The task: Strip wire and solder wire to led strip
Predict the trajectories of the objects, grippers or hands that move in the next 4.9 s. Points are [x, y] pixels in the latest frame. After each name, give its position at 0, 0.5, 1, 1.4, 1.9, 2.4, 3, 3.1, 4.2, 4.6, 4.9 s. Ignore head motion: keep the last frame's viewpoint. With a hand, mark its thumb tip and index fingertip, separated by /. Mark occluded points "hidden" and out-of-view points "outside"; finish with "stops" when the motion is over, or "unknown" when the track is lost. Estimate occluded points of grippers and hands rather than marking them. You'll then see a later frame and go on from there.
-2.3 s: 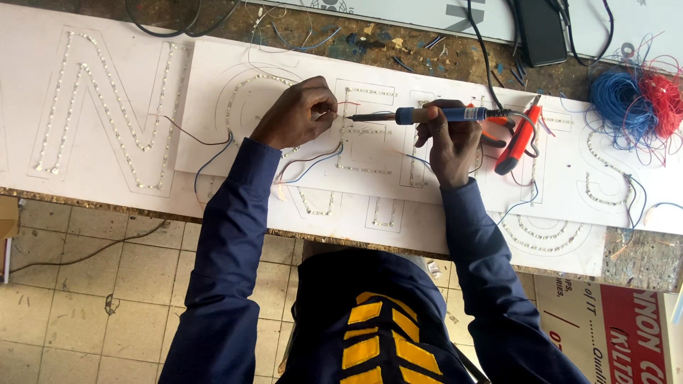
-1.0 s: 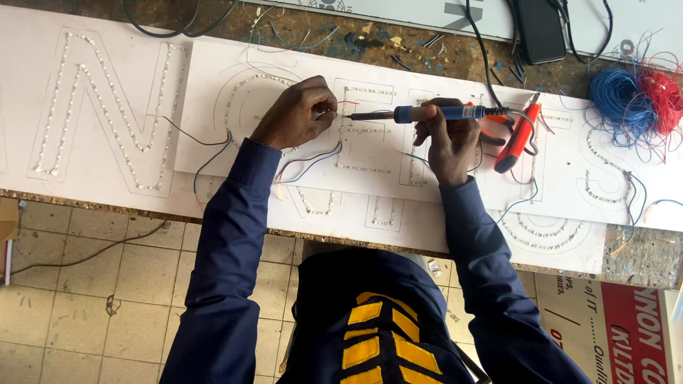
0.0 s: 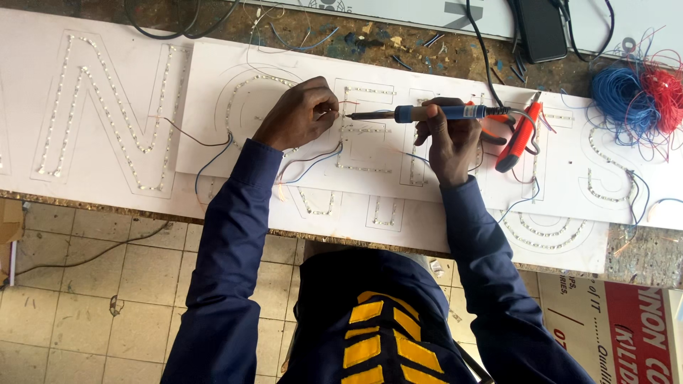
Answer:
blue soldering iron: [425, 113] [424, 113] [424, 113] [437, 106] [459, 107] [448, 112] stops
left hand: [334, 114]/[332, 115] [334, 114]/[334, 113] [334, 113]/[335, 113] [329, 100]/[327, 102] [340, 104]/[338, 109] [350, 121]/[352, 124] [352, 126]/[352, 127] stops
right hand: [431, 107]/[422, 107] [432, 107]/[424, 106] [431, 106]/[422, 107] [449, 99]/[436, 104] [482, 93]/[459, 107] [462, 95]/[447, 104] stops

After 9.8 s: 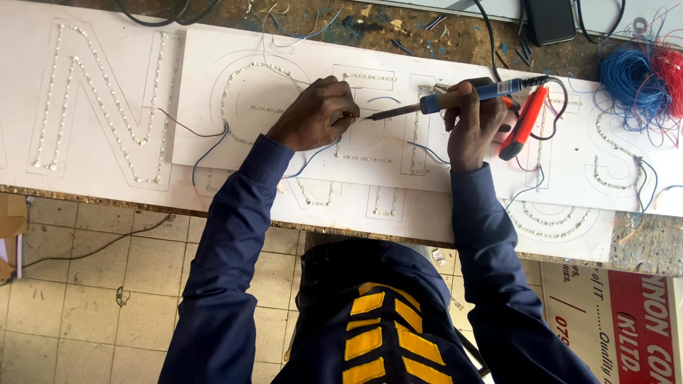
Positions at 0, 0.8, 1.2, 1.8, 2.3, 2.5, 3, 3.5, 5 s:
blue soldering iron: [448, 99] [451, 99] [470, 82] [471, 54] [485, 49] [484, 50] [486, 59] [473, 78] [451, 101]
thin silver solder wire: [266, 59] [266, 60] [254, 58] [248, 53] [253, 56] stops
short red wire: hidden hidden [349, 94] [349, 94] [353, 93] [356, 95] [364, 96] [368, 109] [362, 118]
left hand: [353, 118]/[355, 119] [353, 119]/[355, 119] [339, 79]/[339, 85] [314, 73]/[320, 75] [344, 94]/[348, 90] [348, 94]/[350, 94] [349, 92]/[353, 95] [352, 104]/[355, 107] [355, 115]/[353, 117]
right hand: [465, 82]/[450, 90] [468, 83]/[450, 92] [497, 65]/[473, 77] [490, 38]/[473, 45] [507, 41]/[488, 41] [507, 44]/[487, 43] [509, 50]/[485, 52] [494, 67]/[472, 73] [465, 86]/[453, 96]

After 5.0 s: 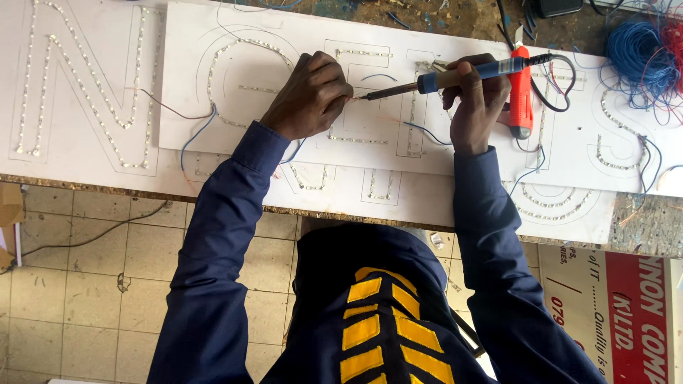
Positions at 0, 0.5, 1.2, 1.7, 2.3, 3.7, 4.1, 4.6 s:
blue soldering iron: [448, 78] [449, 77] [452, 76] [452, 76] [455, 75] [508, 59] [503, 59] [493, 60]
left hand: [348, 95]/[346, 98] [348, 94]/[345, 98] [347, 94]/[345, 98] [347, 94]/[346, 99] [347, 96]/[344, 99] [368, 77]/[364, 75] [377, 78]/[383, 81] [347, 78]/[351, 73]
right hand: [463, 62]/[450, 73] [467, 61]/[453, 73] [471, 59]/[455, 72] [472, 59]/[457, 72] [477, 57]/[459, 70] [534, 56]/[518, 60] [527, 55]/[510, 55] [520, 52]/[494, 53]

